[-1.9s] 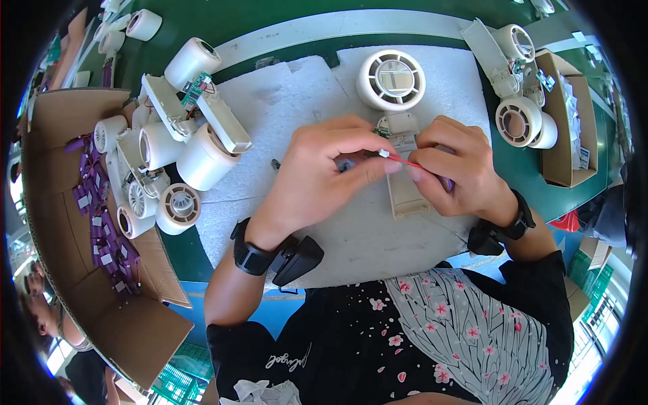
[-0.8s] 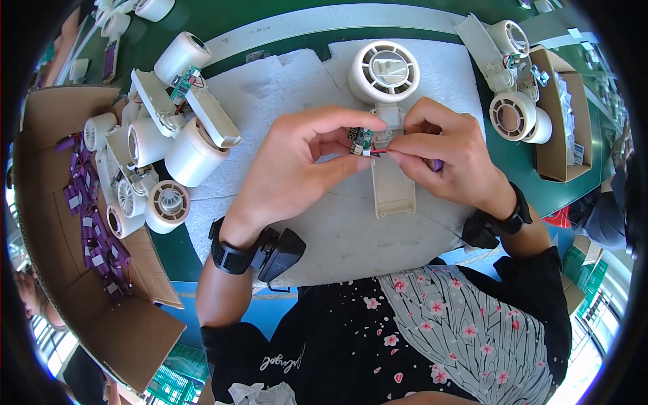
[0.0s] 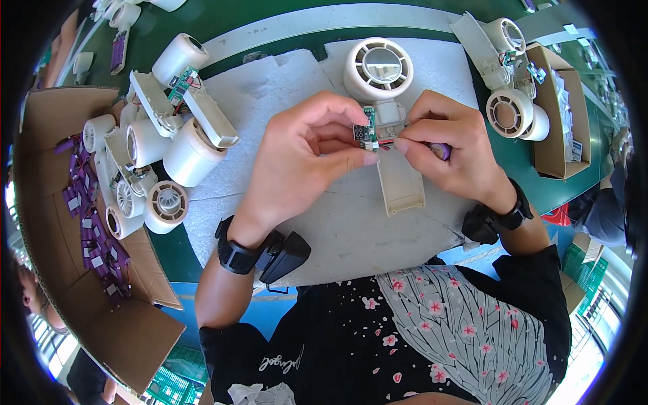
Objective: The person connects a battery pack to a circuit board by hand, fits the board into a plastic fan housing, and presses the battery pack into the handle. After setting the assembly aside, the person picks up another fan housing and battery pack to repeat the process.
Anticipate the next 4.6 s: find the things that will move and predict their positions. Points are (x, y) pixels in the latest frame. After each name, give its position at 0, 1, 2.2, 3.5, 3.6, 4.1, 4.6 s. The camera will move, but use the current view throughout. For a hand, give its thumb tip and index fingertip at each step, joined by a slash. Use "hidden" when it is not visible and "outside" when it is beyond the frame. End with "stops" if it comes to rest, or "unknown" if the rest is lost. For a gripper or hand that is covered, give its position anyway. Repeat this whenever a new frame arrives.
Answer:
small green circuit board: (367, 130) (386, 131) (397, 130) (393, 125) (395, 123) (395, 133) (393, 131)
purple battery pack: (439, 152) (428, 155) (425, 160) (423, 157) (424, 158) (430, 161) (429, 160)
left hand: (370, 159)/(367, 121) (366, 153)/(385, 112) (364, 147)/(382, 125) (370, 142)/(378, 126) (370, 144)/(379, 124) (378, 160)/(383, 113) (377, 156)/(383, 117)
right hand: (404, 150)/(404, 143) (392, 147)/(395, 118) (395, 146)/(387, 111) (390, 142)/(386, 107) (392, 141)/(387, 108) (400, 143)/(400, 122) (400, 138)/(398, 119)

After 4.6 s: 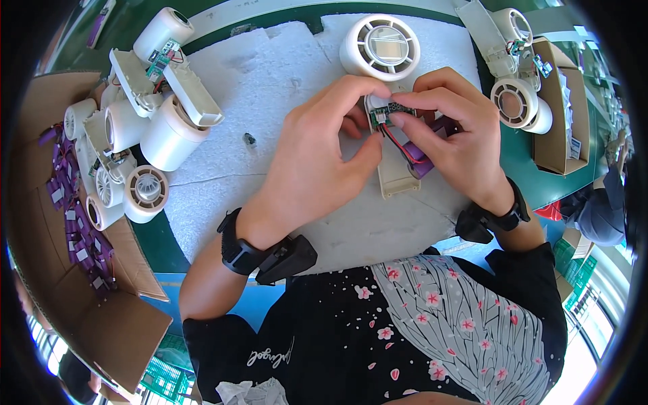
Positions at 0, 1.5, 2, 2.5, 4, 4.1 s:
white fan housing: (385, 93) (360, 76) stops
small green circuit board: (392, 111) (364, 95) (366, 97) (362, 95) (372, 93) (371, 95)
purple battery pack: (430, 145) (417, 133) (413, 135) (413, 133) (435, 151) (435, 150)
left hand: (373, 138)/(381, 96) (349, 113)/(367, 85) (350, 115)/(368, 87) (347, 115)/(367, 81) (357, 112)/(371, 78) (357, 112)/(370, 78)
right hand: (399, 120)/(398, 100) (435, 144)/(437, 126) (435, 147)/(436, 140) (436, 147)/(439, 137) (439, 184)/(391, 99) (443, 190)/(392, 99)

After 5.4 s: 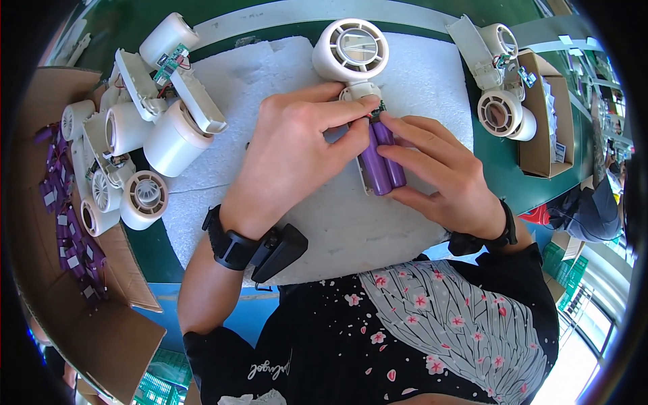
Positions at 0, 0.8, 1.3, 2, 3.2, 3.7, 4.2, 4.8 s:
white fan housing: (360, 92) (364, 89) (368, 94) (364, 8) hidden hidden hidden hidden
small green circuit board: (376, 111) (368, 109) (366, 121) hidden hidden hidden hidden hidden
purple battery pack: (381, 157) (378, 151) (383, 164) (375, 46) hidden hidden hidden hidden
white fan housing: hidden hidden hidden hidden hidden hidden (392, 69) (368, 90)
purple battery pack: hidden hidden hidden hidden (92, 253) (92, 253) (92, 253) (84, 295)
left hand: (353, 125)/(371, 98) (367, 150)/(376, 94) (375, 151)/(383, 102) (362, 111)/(364, 62) (376, 105)/(374, 108) (391, 98)/(385, 98) (94, 256)/(79, 267) (65, 294)/(58, 282)
right hand: (396, 196)/(384, 152) (389, 183)/(406, 153) (375, 152)/(381, 118) (389, 87)/(383, 31) outside unknown

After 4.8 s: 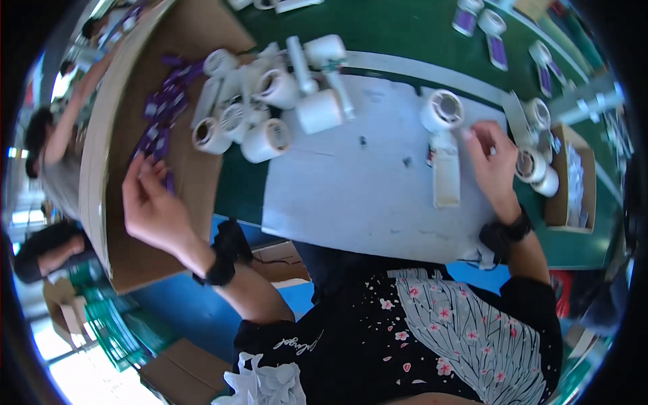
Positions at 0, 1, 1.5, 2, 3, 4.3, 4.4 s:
purple battery pack: (164, 177) (464, 161) (467, 184) (460, 182) (452, 184) (472, 180) (470, 180)
left hand: (150, 162)/(150, 152) (431, 174)/(443, 141) (427, 162)/(444, 143) (428, 169)/(442, 143) (422, 169)/(437, 163) (439, 156)/(441, 154) (439, 155)/(441, 153)
right hand: (466, 138)/(475, 128) (450, 158)/(461, 149) (451, 166)/(462, 156) (444, 175)/(452, 161) (438, 181)/(446, 164) (450, 165)/(450, 159) (449, 164)/(449, 158)

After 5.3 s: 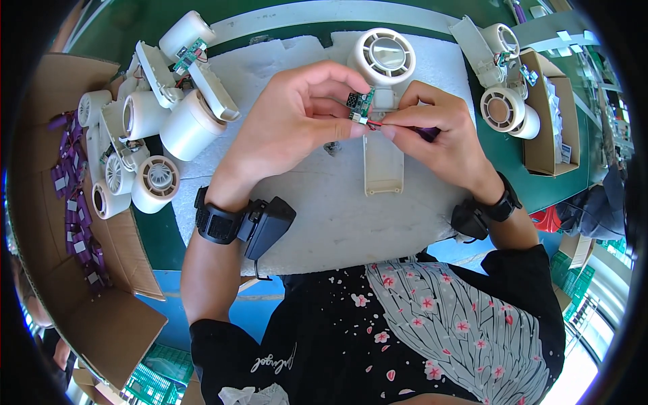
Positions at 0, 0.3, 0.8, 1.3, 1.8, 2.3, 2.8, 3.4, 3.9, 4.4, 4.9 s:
small green circuit board: (360, 104) (365, 104) (379, 112) (386, 108) (391, 107) (394, 113) (389, 120) (390, 119) (390, 118) (392, 121) (380, 111)
purple battery pack: (427, 132) (428, 131) (429, 124) (428, 122) (427, 116) (427, 119) (431, 127) (428, 125) (427, 125) (429, 121) (425, 143)
left hand: (362, 131)/(370, 94) (362, 129)/(371, 100) (361, 131)/(387, 100) (367, 125)/(377, 97) (367, 124)/(375, 103) (368, 125)/(377, 105) (363, 131)/(378, 108) (364, 130)/(380, 101) (366, 126)/(379, 100) (360, 125)/(387, 110) (350, 115)/(382, 97)
right hand: (391, 134)/(384, 124) (390, 134)/(386, 127) (390, 127)/(388, 105) (386, 123)/(395, 93) (389, 126)/(391, 87) (391, 127)/(386, 94) (401, 132)/(394, 107) (402, 127)/(395, 107) (402, 127)/(394, 104) (403, 128)/(404, 104) (419, 171)/(402, 108)

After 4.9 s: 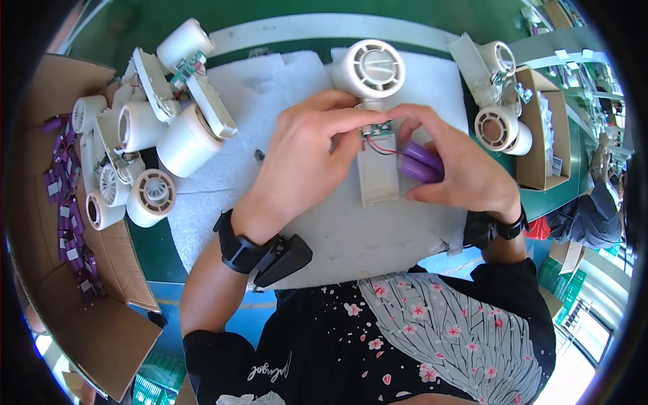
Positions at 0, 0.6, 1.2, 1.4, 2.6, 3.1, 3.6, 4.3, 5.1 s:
white fan housing: (374, 106) (361, 95) (365, 91) (364, 93) (360, 101) (386, 102) (391, 102) (388, 119) (390, 111)
small green circuit board: (378, 129) (361, 115) (365, 111) (364, 112) (364, 120) (389, 128) stops
purple battery pack: (422, 164) (412, 124) (413, 123) (413, 126) stops
white fan housing with circuit board: hidden hidden hidden hidden hidden outside outside (259, 40) (247, 74)
left hand: (349, 131)/(381, 114) (348, 128)/(366, 103) (353, 123)/(369, 100) (353, 123)/(371, 100) (350, 132)/(368, 108) (373, 131)/(392, 110) (376, 131)/(397, 115) (373, 126)/(396, 110) (376, 131)/(397, 115)
right hand: (413, 186)/(399, 126) (422, 125)/(423, 108) (421, 130)/(422, 121) (422, 133)/(425, 124) (540, 69)/(539, 55) outside unknown

